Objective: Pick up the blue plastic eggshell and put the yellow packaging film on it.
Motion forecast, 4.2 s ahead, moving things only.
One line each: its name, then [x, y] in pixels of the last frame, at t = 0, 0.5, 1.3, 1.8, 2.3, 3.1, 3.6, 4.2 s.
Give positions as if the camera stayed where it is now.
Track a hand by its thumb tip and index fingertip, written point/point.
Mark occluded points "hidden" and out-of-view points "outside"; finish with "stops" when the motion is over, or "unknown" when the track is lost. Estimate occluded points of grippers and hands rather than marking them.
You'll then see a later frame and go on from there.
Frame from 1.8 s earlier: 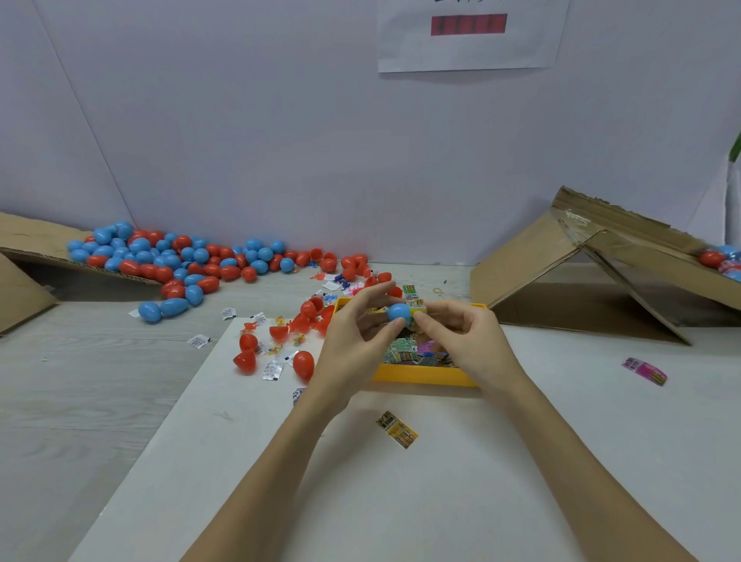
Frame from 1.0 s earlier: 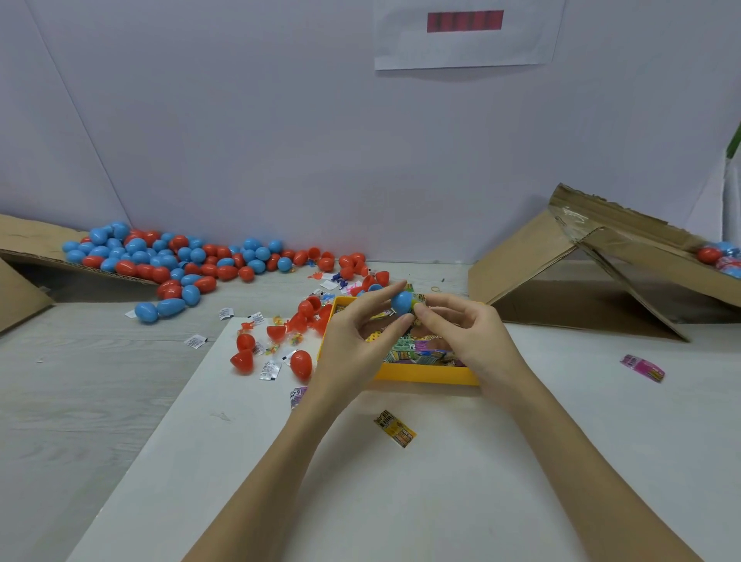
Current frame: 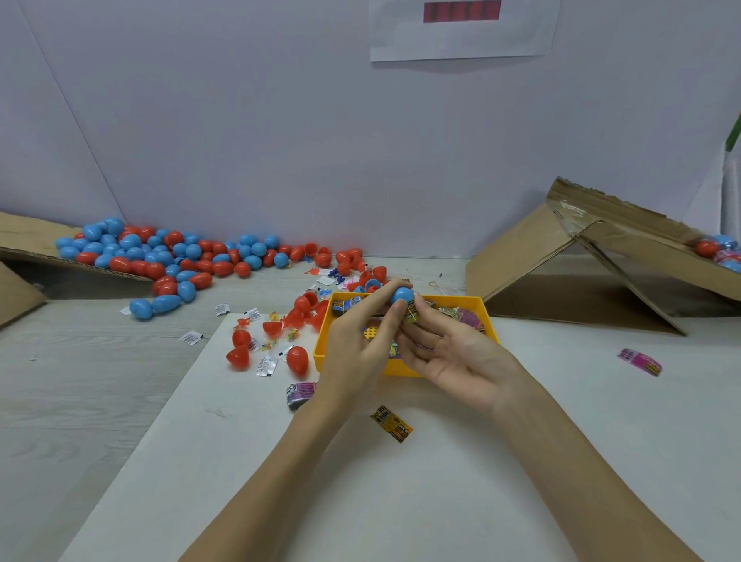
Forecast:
blue plastic egg: [403, 298] [404, 301] [400, 305] [408, 322] [410, 319] [408, 317] [404, 310] hidden
left hand: [398, 304]/[403, 279] [396, 306]/[395, 280] [399, 303]/[409, 292] [394, 304]/[398, 285] [398, 306]/[406, 285] [404, 308]/[412, 288] [387, 303]/[398, 284] [369, 325]/[369, 299]
right hand: [411, 298]/[393, 301] [408, 299]/[388, 307] [404, 298]/[390, 300] [402, 297]/[388, 298] [409, 293]/[389, 302] [415, 293]/[395, 306] [418, 314]/[401, 314] [427, 293]/[407, 312]

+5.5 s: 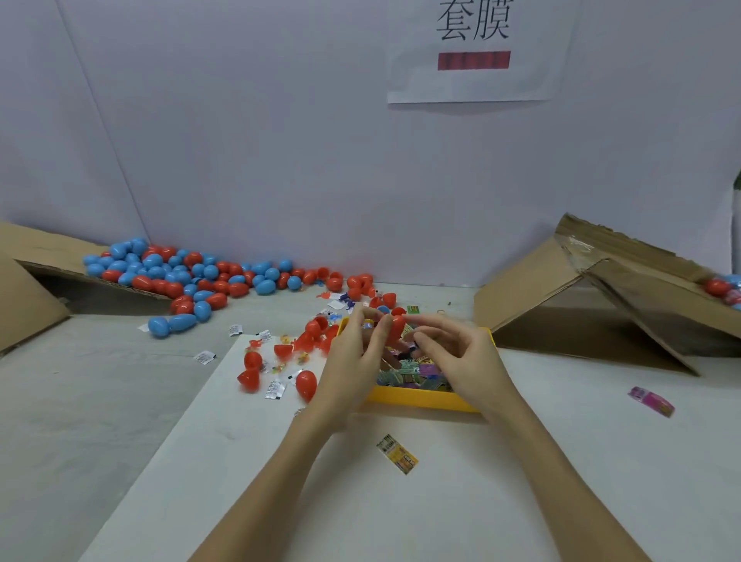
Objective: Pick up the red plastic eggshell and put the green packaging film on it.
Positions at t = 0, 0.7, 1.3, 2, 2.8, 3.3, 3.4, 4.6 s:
red plastic egg: [395, 328] [411, 338] [367, 323] [370, 335] [375, 349] [374, 332] [379, 337] [407, 354]
left hand: [390, 319]/[389, 323] [410, 340]/[408, 322] [379, 325]/[368, 304] [392, 330]/[398, 322] [405, 350]/[403, 348] [401, 360]/[398, 356] [401, 366]/[398, 359] [419, 360]/[409, 338]
right hand: [417, 334]/[407, 316] [424, 326]/[412, 324] [402, 366]/[409, 355] [418, 335]/[409, 354] [409, 349]/[404, 341] [415, 342]/[411, 316] [411, 351]/[403, 326] [424, 325]/[423, 335]

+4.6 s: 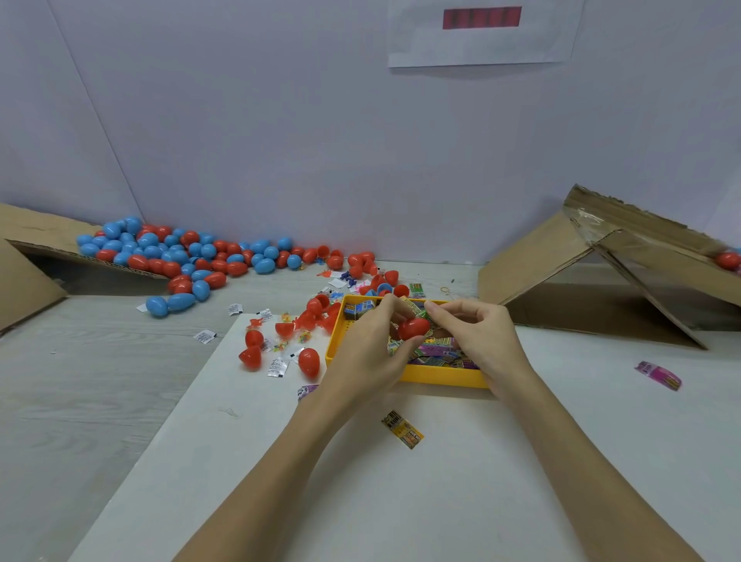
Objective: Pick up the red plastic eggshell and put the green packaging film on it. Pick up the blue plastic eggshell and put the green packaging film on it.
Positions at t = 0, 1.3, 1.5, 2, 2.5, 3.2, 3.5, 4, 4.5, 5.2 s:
red plastic egg: [413, 328] [405, 312] [404, 308] [402, 295] [401, 294] [413, 308] [409, 303] [651, 234] hidden hidden
green packaging film: [420, 311] [419, 307] [418, 308] [413, 303] [409, 302] [414, 302] [416, 301] [663, 236] hidden hidden
blue plastic egg: [264, 265] [264, 265] [264, 265] [264, 265] [264, 265] [264, 265] [264, 265] [264, 265] [264, 265] [274, 253]
left hand: [424, 335]/[414, 314] [413, 322]/[405, 295] [409, 316]/[405, 290] [403, 301]/[402, 267] [397, 293]/[399, 269] [410, 303]/[415, 287] [409, 300]/[413, 286] [389, 324]/[388, 319] [388, 313]/[371, 291] [285, 272]/[283, 272]
right hand: [429, 300]/[427, 311] [428, 306]/[420, 301] [423, 306]/[417, 302] [417, 292]/[401, 303] [413, 289]/[393, 303] [418, 291]/[398, 303] [424, 297]/[404, 305] [566, 221]/[523, 219] [446, 299]/[424, 304] [439, 301]/[419, 310]

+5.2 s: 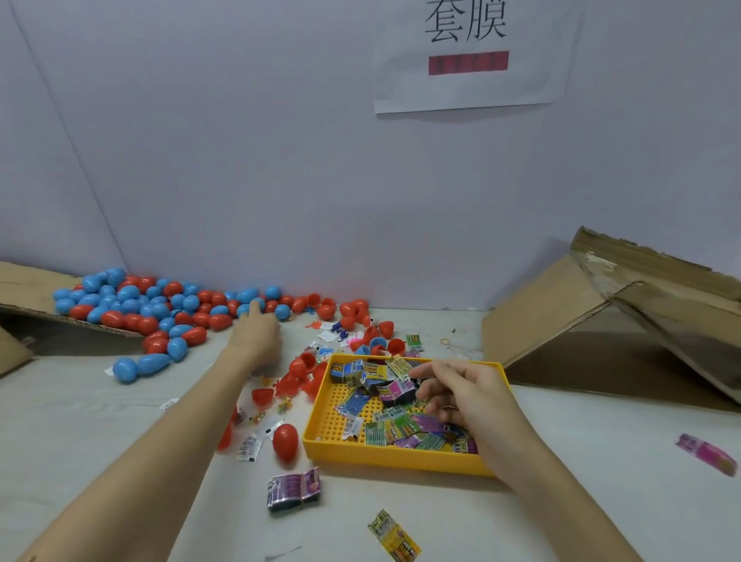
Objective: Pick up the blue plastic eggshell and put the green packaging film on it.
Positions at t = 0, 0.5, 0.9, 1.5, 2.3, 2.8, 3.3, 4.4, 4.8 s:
blue plastic egg: [257, 306] [382, 384] [397, 395] [400, 401] [362, 376] [363, 380] [381, 388] stops
green packaging film: hidden hidden hidden hidden [400, 426] [411, 396] [409, 381] stops
left hand: [270, 326]/[269, 325] [394, 382]/[385, 369] [409, 401]/[406, 362] [404, 401]/[404, 366] [373, 379]/[368, 349] [375, 382]/[370, 351] [387, 387]/[387, 359] [377, 384]/[379, 352] [377, 383]/[379, 354]
right hand: [436, 363]/[413, 375] [423, 374]/[408, 365] [418, 368]/[403, 386] [414, 365]/[411, 388] [401, 421]/[404, 400] [411, 404]/[405, 384] [413, 376]/[409, 382] [410, 367]/[399, 384] [416, 367]/[403, 378]

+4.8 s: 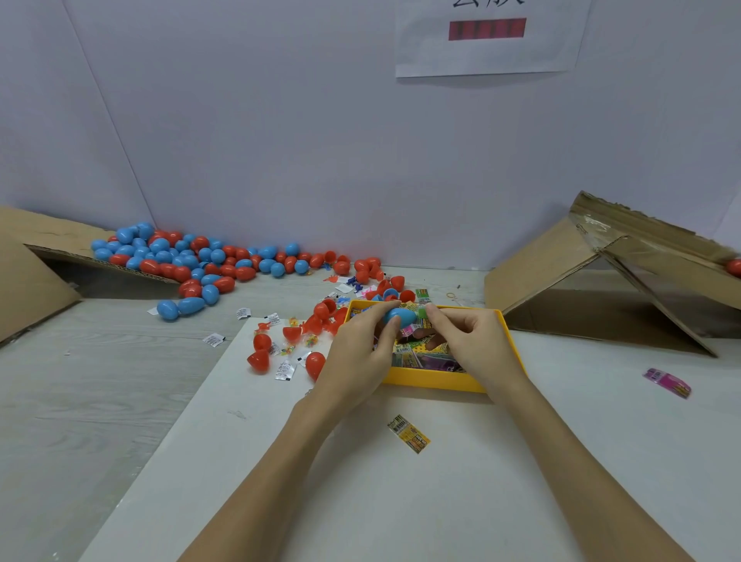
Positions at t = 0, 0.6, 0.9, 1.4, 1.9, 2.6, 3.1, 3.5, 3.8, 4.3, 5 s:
blue plastic egg: [401, 317] [402, 321] [402, 315] [402, 312] [401, 312] [402, 298] [404, 304] [410, 309] [413, 313] [411, 319] [418, 317]
left hand: [396, 318]/[396, 296] [404, 320]/[403, 305] [400, 314]/[402, 304] [401, 312]/[402, 299] [402, 311]/[402, 295] [402, 308]/[405, 274] [399, 305]/[409, 280] [396, 309]/[413, 288] [404, 310]/[417, 288] [405, 334]/[409, 300] [409, 332]/[413, 301]
right hand: [429, 305]/[418, 314] [418, 315]/[410, 311] [411, 319]/[415, 303] [417, 308]/[417, 294] [414, 309]/[412, 293] [411, 299]/[395, 300] [408, 299]/[399, 302] [411, 302]/[400, 305] [417, 300]/[401, 304] [400, 317]/[408, 310] [407, 316]/[424, 305]

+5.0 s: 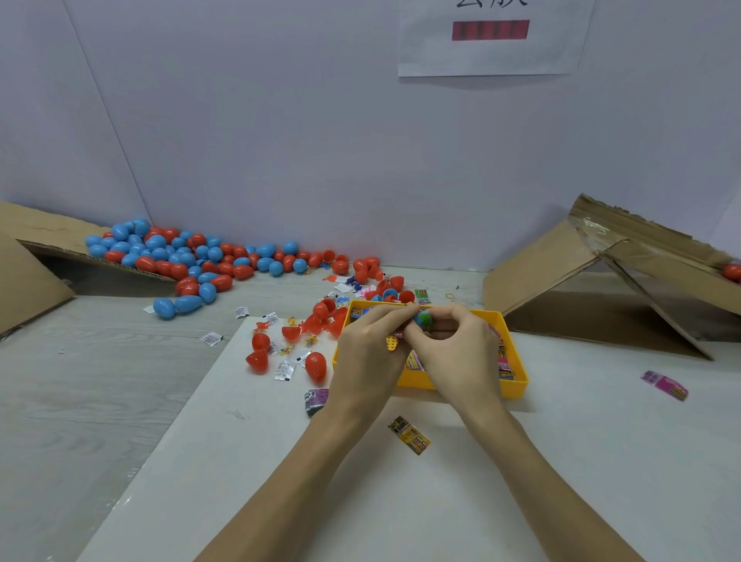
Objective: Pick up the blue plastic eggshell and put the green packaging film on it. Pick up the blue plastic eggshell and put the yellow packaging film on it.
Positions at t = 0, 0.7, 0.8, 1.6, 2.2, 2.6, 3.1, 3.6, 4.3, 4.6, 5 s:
blue plastic egg: [420, 319] [568, 210] [716, 261] stops
green packaging film: [425, 319] [575, 210] [720, 261] stops
blue plastic egg: [207, 292] [207, 292] [207, 292] [207, 275] [393, 306] [427, 320] [370, 309] [369, 309] [389, 313] [396, 317] [397, 318]
yellow packaging film: hidden hidden hidden hidden hidden hidden [405, 353] [412, 345] [416, 317] [416, 324] [419, 323]
left hand: [411, 333]/[415, 302] [407, 339]/[398, 317] [406, 339]/[398, 322] [229, 287]/[212, 279] [396, 300]/[400, 291] [429, 335]/[422, 309] [381, 313]/[374, 293] [383, 315]/[376, 295] [402, 320]/[391, 296] stops
right hand: [408, 317]/[425, 306] [581, 208]/[546, 217] [577, 214]/[536, 233] [432, 313]/[416, 321] [434, 305]/[417, 306] [430, 312]/[418, 307] [402, 347]/[412, 340] [414, 347]/[413, 341] [420, 325]/[419, 321] [420, 317]/[414, 321] [430, 307]/[415, 315]

